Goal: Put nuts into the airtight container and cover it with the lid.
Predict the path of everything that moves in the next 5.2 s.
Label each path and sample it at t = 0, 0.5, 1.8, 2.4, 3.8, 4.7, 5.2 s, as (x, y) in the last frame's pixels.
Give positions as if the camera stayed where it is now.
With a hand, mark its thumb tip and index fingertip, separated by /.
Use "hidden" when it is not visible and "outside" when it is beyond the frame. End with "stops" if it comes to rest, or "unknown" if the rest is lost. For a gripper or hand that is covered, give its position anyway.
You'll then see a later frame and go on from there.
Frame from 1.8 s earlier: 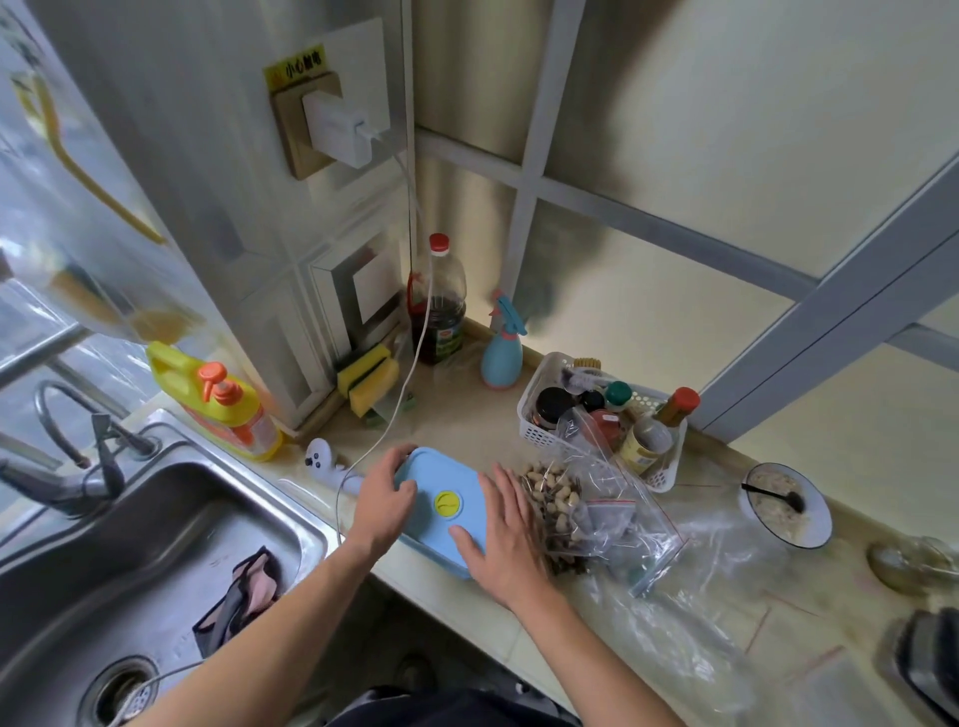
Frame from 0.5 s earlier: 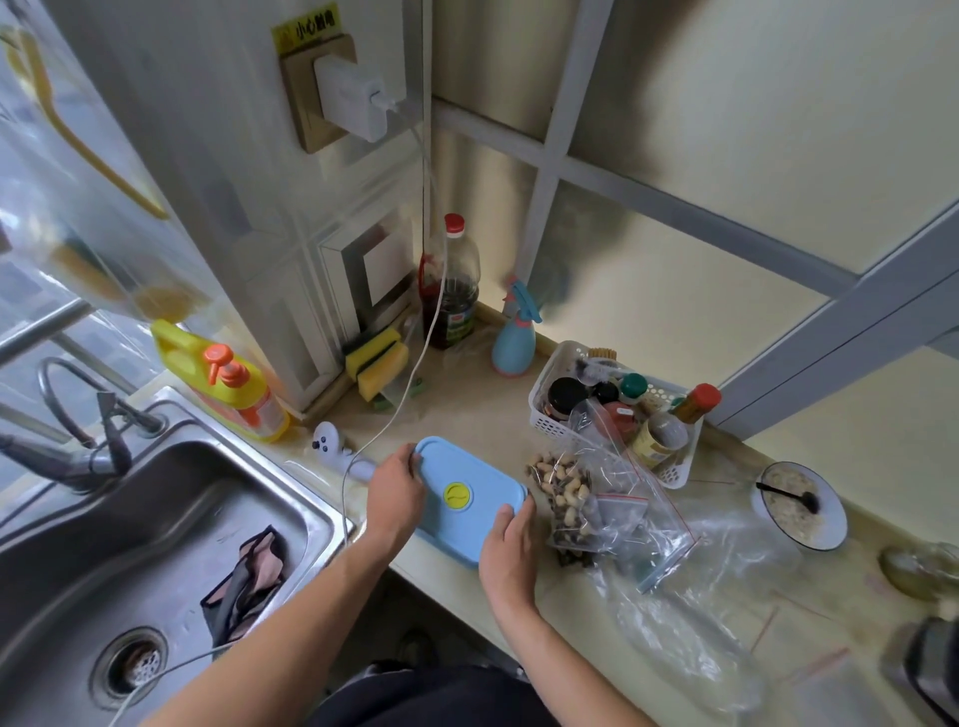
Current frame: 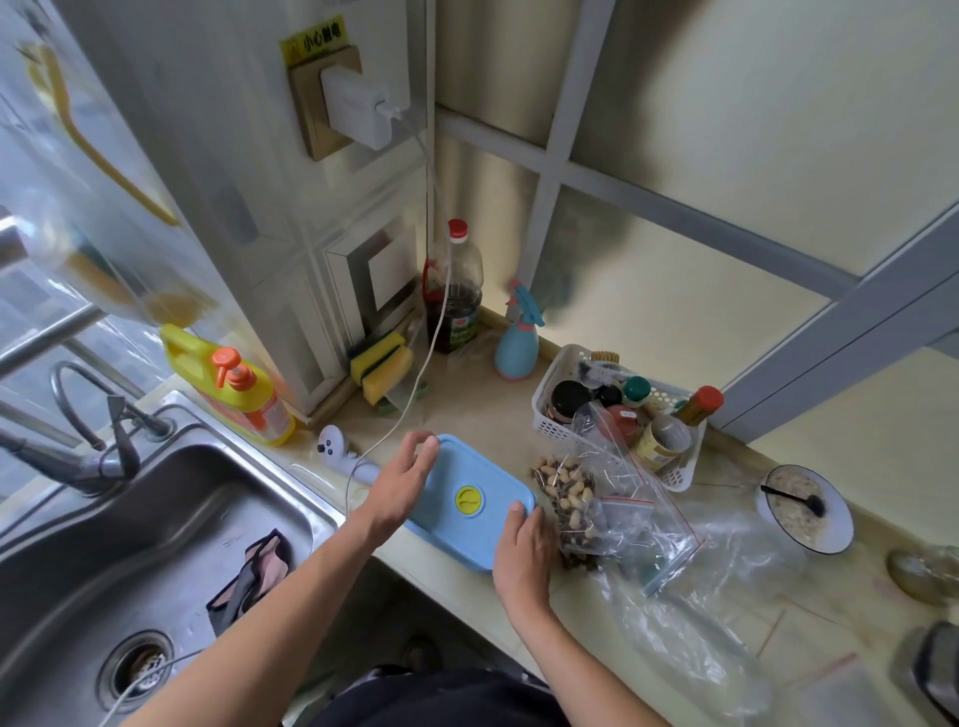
blue-lidded container with yellow valve: (469, 501) (491, 497) (478, 400) stops
plain blue lid: (447, 549) (447, 549) (460, 522) (458, 519) (459, 544) (459, 544) (459, 526)
clear bag of mixed nuts: (568, 492) (568, 492) (568, 492) (564, 485) (493, 496) (474, 497) (516, 544)
left hand: (437, 438)/(443, 449) (460, 434)/(470, 446) (449, 534)/(455, 452) (452, 534)/(453, 454) (463, 435)/(433, 416) (496, 499)/(481, 485) (406, 506)/(397, 509)
right hand: (519, 502)/(513, 529) (559, 456)/(535, 486) (530, 436)/(520, 431) (603, 459)/(606, 461) (525, 452)/(506, 474) (485, 461)/(483, 466) (517, 502)/(536, 506)

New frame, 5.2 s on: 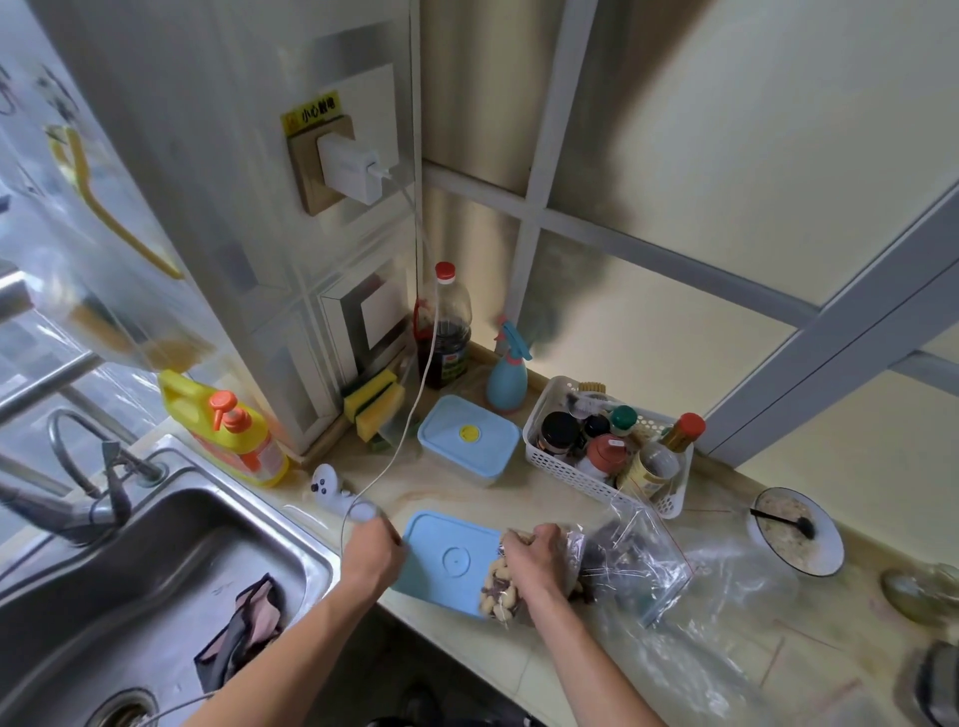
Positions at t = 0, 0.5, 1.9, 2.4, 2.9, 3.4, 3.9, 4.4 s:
plain blue lid: (454, 562) (465, 554) (474, 552) (449, 494) (427, 475) (417, 481) stops
clear bag of mixed nuts: (511, 579) (517, 570) (536, 521) (536, 521) (520, 513) (522, 511) (515, 497) (466, 558)
left hand: (401, 543)/(392, 547) (406, 605)/(406, 506) (399, 592)/(429, 542) (448, 551)/(418, 477) (389, 490)/(398, 489) (378, 498)/(388, 495) stops
right hand: (510, 535)/(530, 539) (521, 534)/(536, 522) (414, 570)/(436, 538) (439, 497)/(459, 509) (529, 503)/(566, 486) (534, 526)/(537, 511) (547, 500)/(531, 508) (497, 558)/(486, 570)

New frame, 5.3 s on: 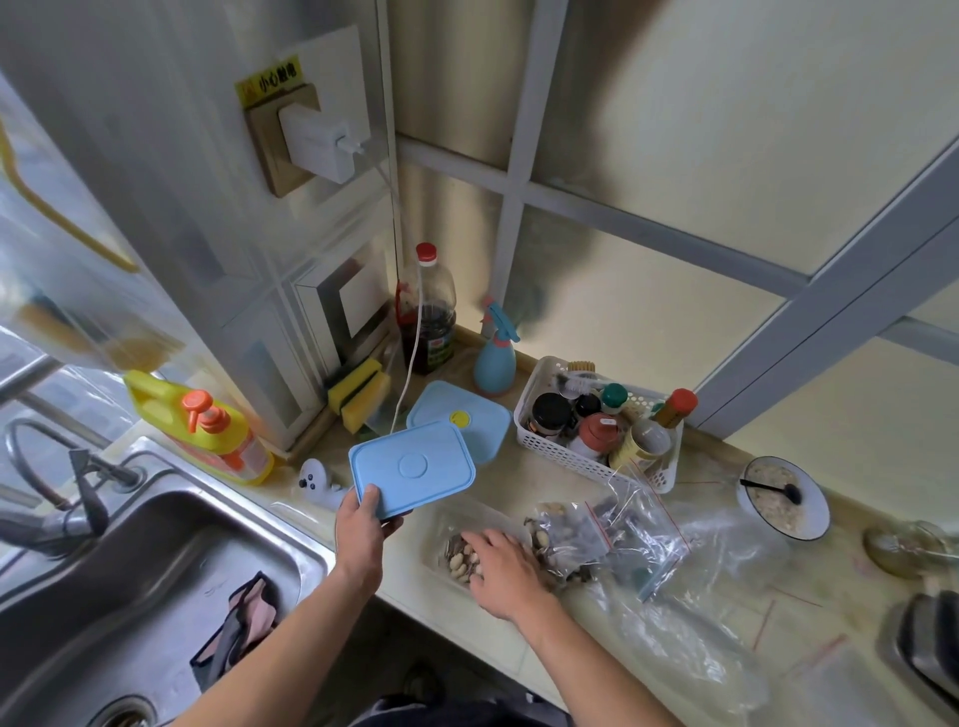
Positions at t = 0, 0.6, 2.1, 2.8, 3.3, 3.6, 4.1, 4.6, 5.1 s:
plain blue lid: (412, 466) (424, 485) (472, 550) (465, 552) (466, 560) (472, 560) (460, 435) (460, 402) (451, 398)
left hand: (374, 489)/(383, 482) (377, 480)/(393, 483) (460, 550)/(468, 484) (449, 575)/(471, 488) (457, 580)/(468, 505) (466, 588)/(470, 503) (435, 469)/(460, 402) (424, 450)/(451, 386) (629, 524)/(646, 506)
right hand: (475, 573)/(466, 530) (500, 539)/(488, 517) (466, 597)/(494, 512) (473, 534)/(493, 506) (469, 556)/(489, 517) (455, 593)/(480, 516) (455, 472)/(477, 406) (486, 451)/(485, 400) (701, 501)/(687, 489)

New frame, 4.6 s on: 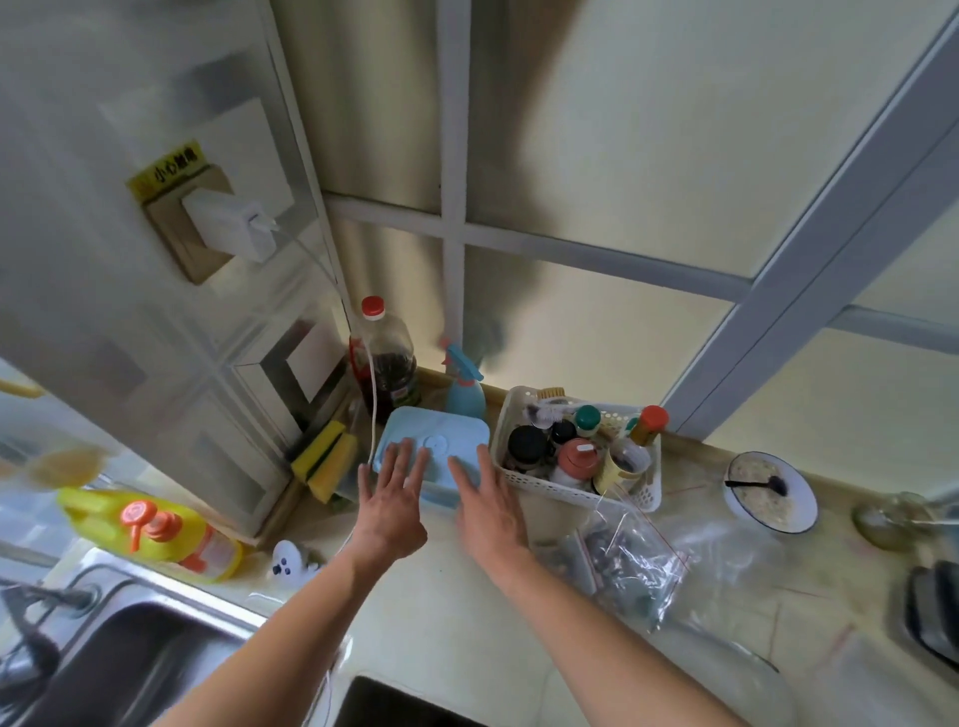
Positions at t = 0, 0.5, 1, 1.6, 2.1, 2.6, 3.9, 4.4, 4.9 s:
stack of grey lidded steel containers: (932, 612) (932, 612) (932, 612) outside outside outside (438, 664) (451, 604) (442, 592)
stainless steel container: hidden outside outside outside outside outside (439, 619) (449, 554) (442, 546)
translucent lid with orange valve: hidden outside outside outside outside outside (433, 604) (447, 540) (439, 531)
left hand: (400, 512)/(419, 440) (621, 560)/(635, 534) outside/(925, 646) outside outside outside (359, 601)/(376, 599) (384, 528)/(395, 535) (380, 504)/(387, 514)
right hand: (465, 501)/(456, 449) (689, 521)/(673, 510) outside outside outside outside (460, 591)/(471, 590) (475, 522)/(498, 532) (475, 518)/(495, 540)

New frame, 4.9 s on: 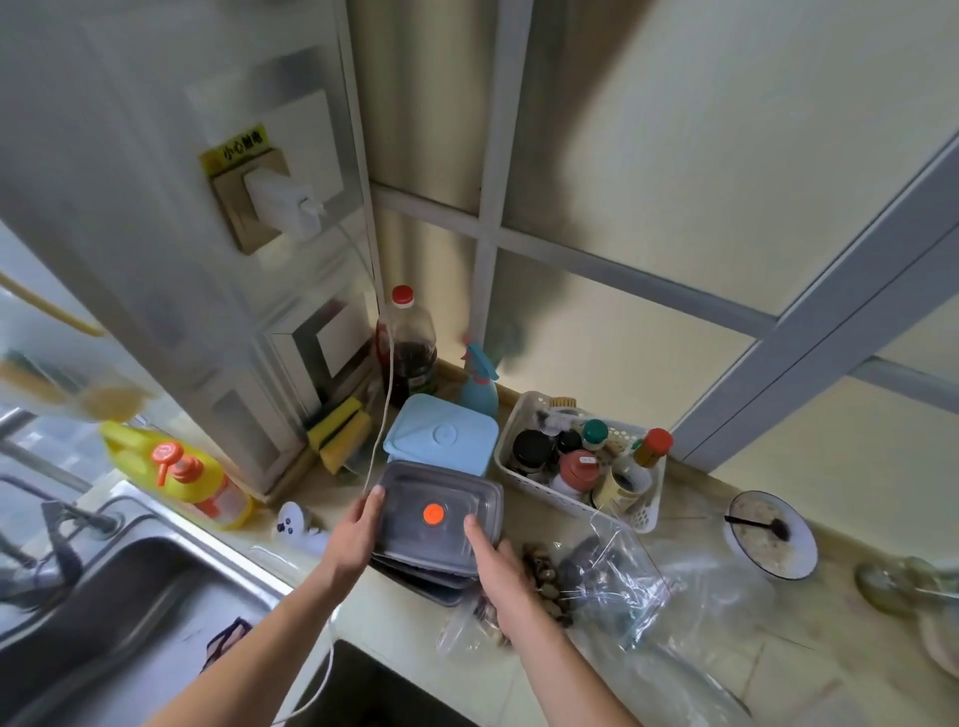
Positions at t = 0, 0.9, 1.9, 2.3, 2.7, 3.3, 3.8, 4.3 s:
clear bag of mixed nuts: (485, 618) (494, 594) (510, 575) (500, 580) stops
stack of grey lidded steel containers: (429, 574) (426, 531) stops
stainless steel container: (433, 528) (415, 714) (493, 673) (493, 667) (487, 667) (479, 670) (490, 707) (515, 709)
translucent lid with orange valve: (433, 514) (407, 697) (485, 658) (485, 653) (485, 654) (482, 658) (489, 690) (510, 693)
left hand: (382, 480)/(389, 492) (339, 673)/(369, 685) (430, 636)/(441, 642) outside/(440, 652) outside/(431, 634) (431, 710)/(427, 635) (430, 670)/(429, 682) outside
right hand: (469, 508)/(486, 534) (512, 631)/(501, 651) (526, 656)/(518, 641) outside/(441, 663) outside/(441, 682) (501, 676)/(502, 661) (533, 688)/(538, 656) (471, 712)/(477, 628)

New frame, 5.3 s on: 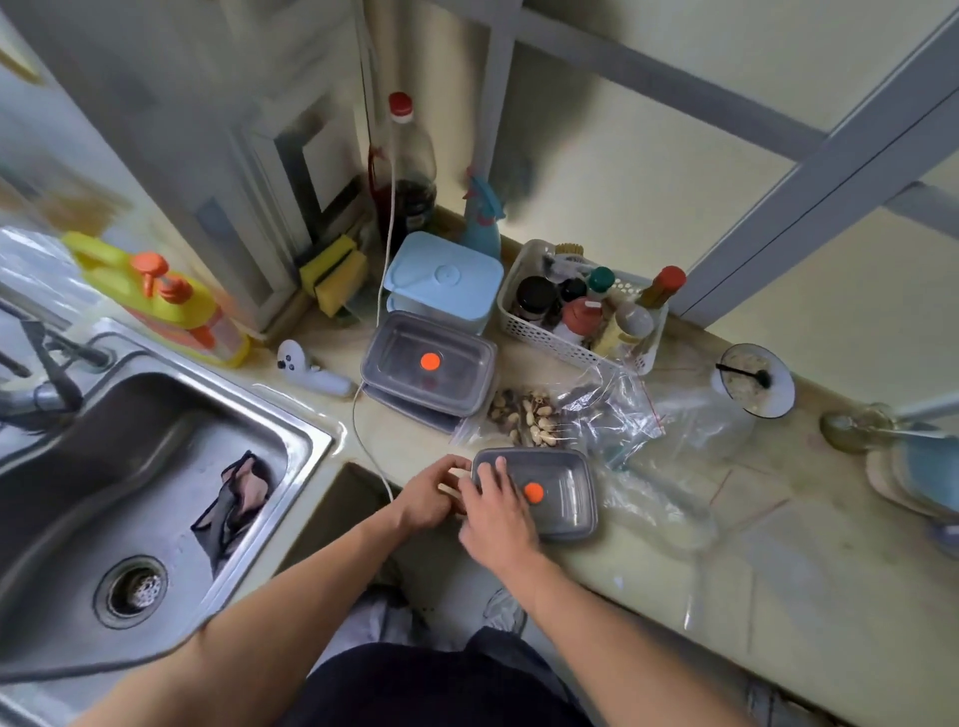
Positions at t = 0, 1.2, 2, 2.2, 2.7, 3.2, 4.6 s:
clear bag of mixed nuts: (501, 412) (501, 412) (501, 412) (501, 412) (504, 415) (541, 407) (531, 504)
stainless steel container: (533, 498) (554, 502) (566, 509) (571, 512) (558, 509) stops
translucent lid with orange valve: (533, 492) (534, 491) (648, 444) (647, 451) stops
left hand: (441, 505)/(470, 478) (484, 514)/(478, 473) (476, 477)/(470, 482) (492, 485)/(477, 485) (486, 437)/(462, 431) (559, 418)/(564, 421) (536, 501)/(518, 504)
right hand: (472, 516)/(465, 477) (484, 532)/(469, 474) (729, 439)/(726, 425) (719, 457)/(727, 441) (542, 467)/(538, 464) (523, 432)/(530, 418) (548, 488)/(541, 459)

